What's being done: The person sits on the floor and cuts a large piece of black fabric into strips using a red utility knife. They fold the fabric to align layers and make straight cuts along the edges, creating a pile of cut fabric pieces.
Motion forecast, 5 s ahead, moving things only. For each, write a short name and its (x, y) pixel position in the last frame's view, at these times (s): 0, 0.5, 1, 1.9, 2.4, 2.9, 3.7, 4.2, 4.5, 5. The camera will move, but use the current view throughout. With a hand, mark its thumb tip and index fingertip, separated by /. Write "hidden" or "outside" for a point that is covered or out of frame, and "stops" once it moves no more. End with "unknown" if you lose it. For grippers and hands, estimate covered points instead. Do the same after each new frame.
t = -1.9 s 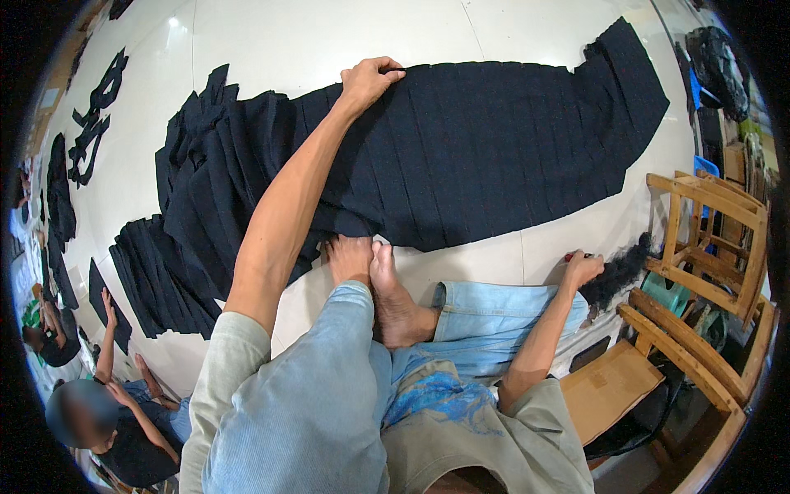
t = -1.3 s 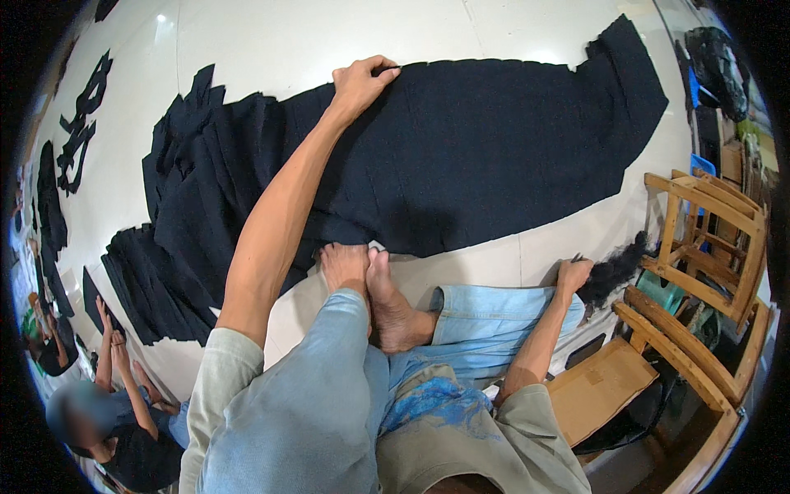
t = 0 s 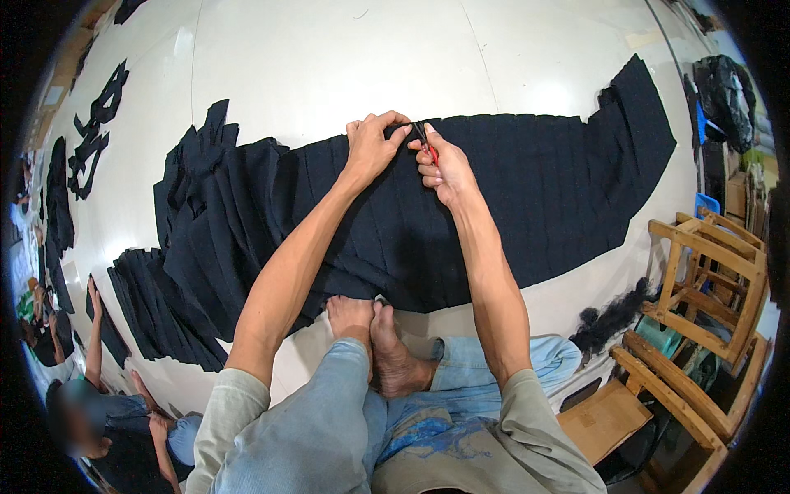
long black fabric panel: (451, 207) (450, 209) (449, 208) (454, 208) (461, 207) (461, 206) (464, 206) stops
red thread snips: (427, 146) (426, 142) (456, 147) (453, 138) (484, 142) (474, 135) (499, 134) (495, 129) (508, 129) (516, 132)
left hand: (411, 130)/(406, 124) (409, 133)/(405, 128) (412, 134)/(406, 126) (433, 127)/(432, 125) (466, 122)/(457, 116) (458, 120)/(454, 117) (486, 116)/(477, 112) (479, 114)/(475, 113) (487, 119)/(478, 111) (499, 113)/(493, 110)
right hand: (431, 127)/(413, 148) (426, 123)/(415, 143) (460, 129)/(435, 144) (451, 120)/(443, 141) (485, 122)/(465, 138) (474, 117)/(461, 135) (502, 119)/(483, 135) (497, 115)/(483, 131) (513, 118)/(494, 129) (519, 118)/(502, 132)

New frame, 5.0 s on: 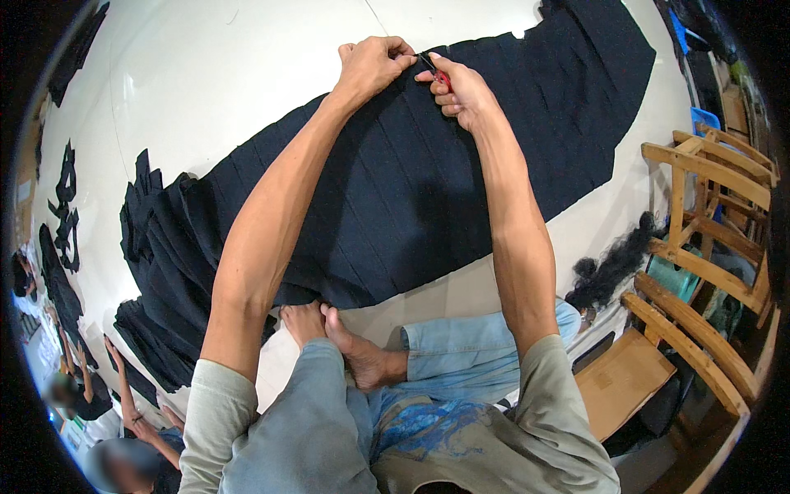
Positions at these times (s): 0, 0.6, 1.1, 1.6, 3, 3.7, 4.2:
long black fabric panel: (407, 170) (406, 169) (412, 169) (414, 167) (425, 164) (432, 165) (433, 166)
red thread snips: (438, 74) (451, 69) (466, 63) (489, 57) (525, 57) (519, 52) (519, 51)
left hand: (413, 59)/(408, 57) (421, 65)/(412, 57) (439, 53)/(433, 48) (450, 54)/(439, 49) (482, 48)/(466, 40) (476, 40)/(475, 36) (476, 39)/(474, 35)
right hand: (436, 57)/(421, 79) (451, 52)/(432, 73) (458, 48)/(443, 69) (483, 45)/(465, 62) (514, 41)/(491, 54) (500, 35)/(488, 54) (500, 36)/(487, 55)

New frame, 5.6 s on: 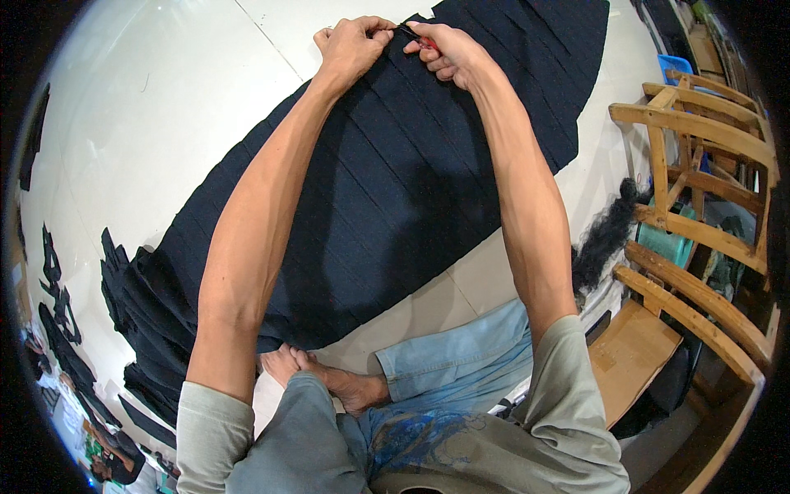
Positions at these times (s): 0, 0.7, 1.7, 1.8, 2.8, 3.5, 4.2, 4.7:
long black fabric panel: (377, 183) (382, 173) (305, 149) (301, 154) (353, 138) (369, 134) (376, 133) (383, 128)
red thread snips: (423, 40) (578, 181) (566, 203) (566, 203) (566, 203) (566, 203) (566, 203) hidden
left hand: (390, 33)/(390, 29) (362, 185)/(348, 142) (193, 222)/(183, 211) (195, 217)/(183, 208) (227, 232)/(187, 215) unknown
right hand: (413, 24)/(409, 49) (572, 173)/(575, 177) (334, 263)/(361, 231) (330, 267)/(356, 235) (542, 96)/(545, 91) (597, 68)/(603, 70) (608, 84)/(612, 81) (571, 86)/(596, 91)

